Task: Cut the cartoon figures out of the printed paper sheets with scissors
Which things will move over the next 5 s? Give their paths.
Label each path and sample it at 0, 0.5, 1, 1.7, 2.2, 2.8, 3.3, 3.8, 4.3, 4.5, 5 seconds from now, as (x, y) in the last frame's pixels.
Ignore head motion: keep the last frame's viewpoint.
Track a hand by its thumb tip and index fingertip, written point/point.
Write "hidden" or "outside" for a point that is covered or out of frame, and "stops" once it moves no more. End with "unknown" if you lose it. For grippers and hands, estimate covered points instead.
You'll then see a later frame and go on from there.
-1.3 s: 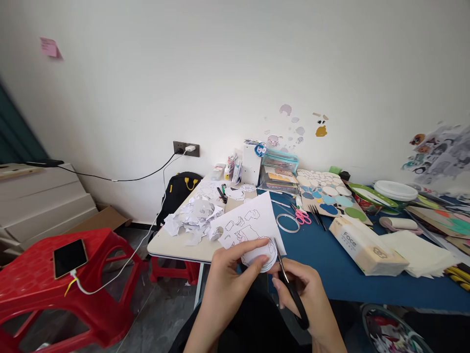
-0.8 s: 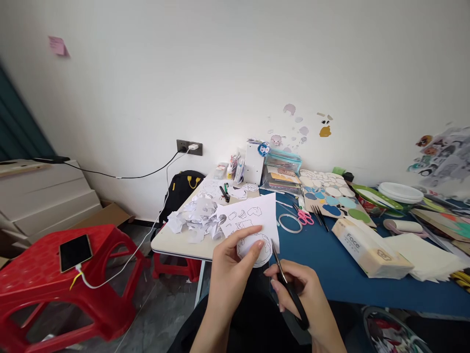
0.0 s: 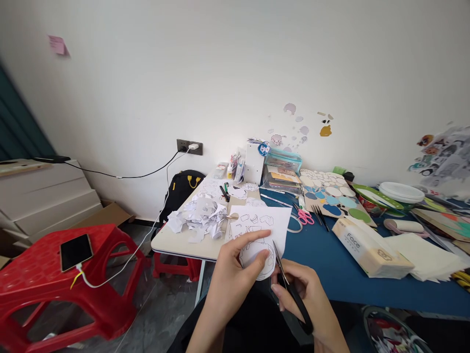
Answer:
black-handled scissors: (289, 287) (290, 293) (291, 299) (295, 297) (295, 287) (296, 290) (298, 295) (300, 299) (299, 299) (297, 300) (295, 293)
printed paper sheet: (259, 230) (266, 233) (269, 241) (267, 235) (264, 232) (262, 236) (268, 239) (271, 242) (272, 244) (274, 245) (275, 250)
left hand: (268, 249)/(270, 233) (266, 255)/(274, 242) (262, 260)/(278, 249) (262, 244)/(279, 242) (265, 242)/(268, 229) (271, 247)/(272, 233) (273, 252)/(274, 232) (272, 246)/(273, 234) (273, 250)/(275, 236) (272, 250)/(275, 237) (272, 255)/(281, 245)
right hand: (270, 286)/(267, 284) (275, 293)/(267, 292) (275, 298)/(268, 299) (276, 296)/(270, 294) (285, 291)/(274, 296) (280, 289)/(272, 294) (270, 293)/(278, 295) (273, 294)/(283, 296) (279, 296)/(273, 294) (279, 296)/(272, 295) (279, 293)/(281, 304)

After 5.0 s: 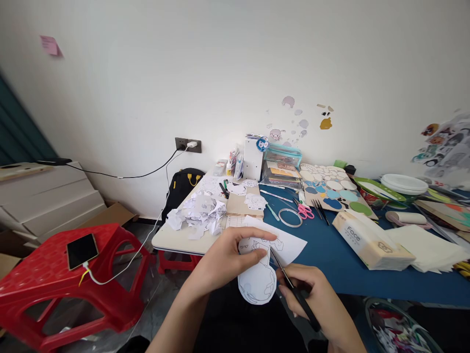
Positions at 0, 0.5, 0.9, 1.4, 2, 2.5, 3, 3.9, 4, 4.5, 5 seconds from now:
black-handled scissors: (293, 287) (302, 291) (302, 292) (302, 285) (300, 285) (301, 286) (300, 284) (327, 296) (335, 288) (320, 276) (302, 272)
printed paper sheet: (272, 245) (279, 252) (280, 251) (281, 246) (277, 244) (279, 248) (279, 248) (278, 257) (276, 259) (286, 229) (281, 229)
left hand: (268, 250)/(278, 240) (275, 257)/(299, 251) (276, 261)/(305, 260) (281, 244)/(289, 233) (275, 244)/(291, 233) (283, 253)/(295, 240) (280, 252)/(293, 239) (275, 249)/(290, 236) (277, 252)/(293, 235) (252, 242)/(249, 234) (280, 235)/(276, 227)
right hand: (277, 287)/(279, 297) (286, 292)/(277, 289) (286, 298)/(277, 295) (282, 282)/(276, 281) (285, 289)/(272, 259) (287, 291)/(278, 284) (281, 283)/(276, 281) (304, 291)/(297, 284) (312, 282)/(302, 272) (302, 263)/(293, 239) (287, 264)/(285, 241)

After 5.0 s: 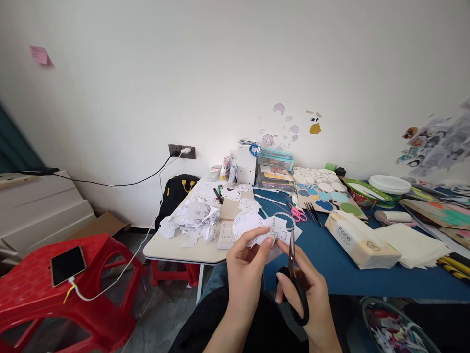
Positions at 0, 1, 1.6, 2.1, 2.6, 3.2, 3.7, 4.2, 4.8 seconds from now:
black-handled scissors: (293, 275) (301, 297) (301, 297) (297, 294) (298, 287) (306, 260) stops
printed paper sheet: (272, 232) (275, 251) (276, 251) (274, 250) (279, 245) (291, 230) (296, 227) stops
left hand: (270, 239)/(267, 231) (275, 254)/(275, 239) (276, 255)/(281, 240) (276, 254)/(281, 234) (283, 250)/(290, 232) (293, 222)/(294, 212) (299, 225)/(302, 216) (299, 228)/(305, 215) (299, 226)/(300, 213)
right hand: (278, 267)/(277, 244) (287, 318)/(275, 295) (283, 316)/(273, 291) (278, 300)/(271, 290) (279, 287)/(273, 281) (291, 253)/(287, 254) (297, 251)/(291, 250) (298, 252)/(298, 258) (293, 247)/(296, 254)

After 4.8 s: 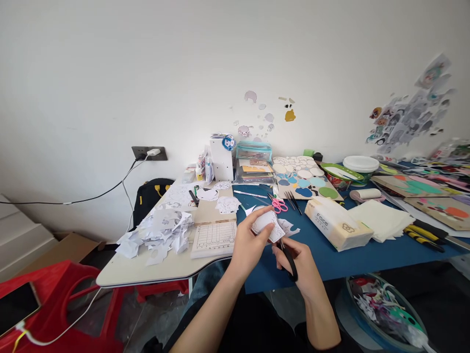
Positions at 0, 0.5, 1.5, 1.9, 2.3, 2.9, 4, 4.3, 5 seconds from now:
black-handled scissors: (286, 255) (282, 242) (306, 249) (314, 258) (299, 271) (270, 286) (271, 282) (273, 280) (281, 242)
printed paper sheet: (272, 226) (270, 241) (282, 241) (278, 238) (265, 256) (260, 239) (260, 248) (260, 249) (267, 225)
left hand: (274, 223)/(274, 208) (238, 209)/(237, 195) (286, 255)/(286, 237) (283, 253)/(275, 245) (274, 251)/(271, 244) (251, 224)/(253, 232) (256, 239)/(254, 249) (255, 242)/(256, 249) (273, 214)/(270, 218)
right hand: (270, 247)/(273, 253) (269, 233)/(269, 238) (304, 237)/(296, 240) (304, 243)/(299, 241) (282, 259)/(275, 248) (249, 289)/(254, 282) (250, 279)/(251, 277) (252, 278)/(253, 276) (266, 239)/(267, 241)

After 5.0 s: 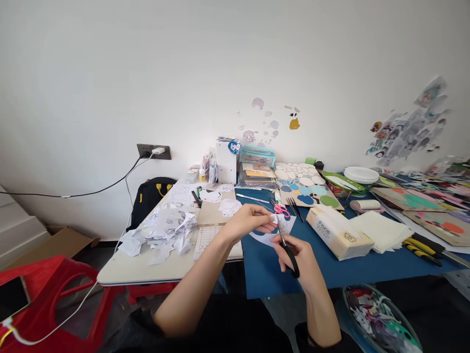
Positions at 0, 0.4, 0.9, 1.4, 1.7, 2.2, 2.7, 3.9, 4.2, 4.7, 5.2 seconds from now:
black-handled scissors: (286, 247) (290, 236) (280, 250) (266, 253) (259, 254) (256, 250) (241, 263) (236, 269) (233, 266) (225, 262) (222, 262)
small paper cutout: hidden hidden (257, 228) (245, 230) (238, 231) (234, 236) (221, 239) (213, 244) (209, 241) (202, 240) (199, 240)
left hand: (279, 218)/(276, 222) (276, 214)/(275, 219) (260, 231)/(261, 224) (246, 236)/(247, 229) (238, 232)/(240, 230) (235, 235)/(234, 242) (220, 233)/(221, 240) (214, 236)/(214, 243) (210, 234)/(210, 240) (204, 235)/(205, 243) (200, 234)/(202, 242)
right hand: (271, 243)/(272, 245) (278, 230)/(276, 227) (265, 242)/(261, 233) (249, 246)/(246, 236) (242, 250)/(239, 238) (241, 249)/(237, 244) (225, 262)/(226, 260) (220, 269)/(215, 269) (219, 267)/(214, 267) (212, 264)/(207, 263) (209, 264)/(205, 265)

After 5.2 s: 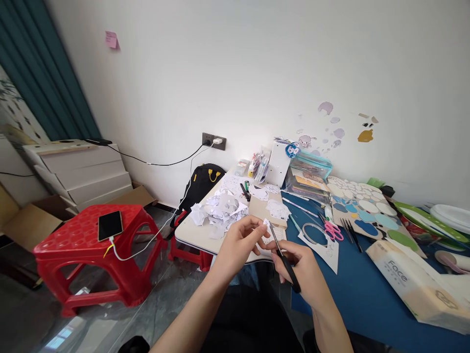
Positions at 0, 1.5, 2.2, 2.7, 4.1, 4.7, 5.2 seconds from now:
black-handled scissors: (283, 258) (253, 234) (254, 231) (261, 226) (382, 289) (379, 301) (372, 308)
printed paper sheet: (325, 250) (325, 250) (325, 250) (325, 250) (335, 248) (346, 268) (333, 280)
small paper cutout: (267, 229) (232, 218) (233, 214) (234, 194) hidden hidden hidden
left hand: (269, 225)/(267, 232) (235, 219)/(229, 225) (237, 215)/(229, 221) (238, 196)/(233, 200) (313, 242)/(325, 242) (324, 278)/(326, 262) (327, 254)/(335, 259)
right hand: (270, 255)/(264, 254) (242, 237)/(237, 240) (242, 234)/(238, 237) (250, 226)/(248, 230) (369, 267)/(361, 281) (362, 279)/(342, 268) (352, 292)/(346, 287)

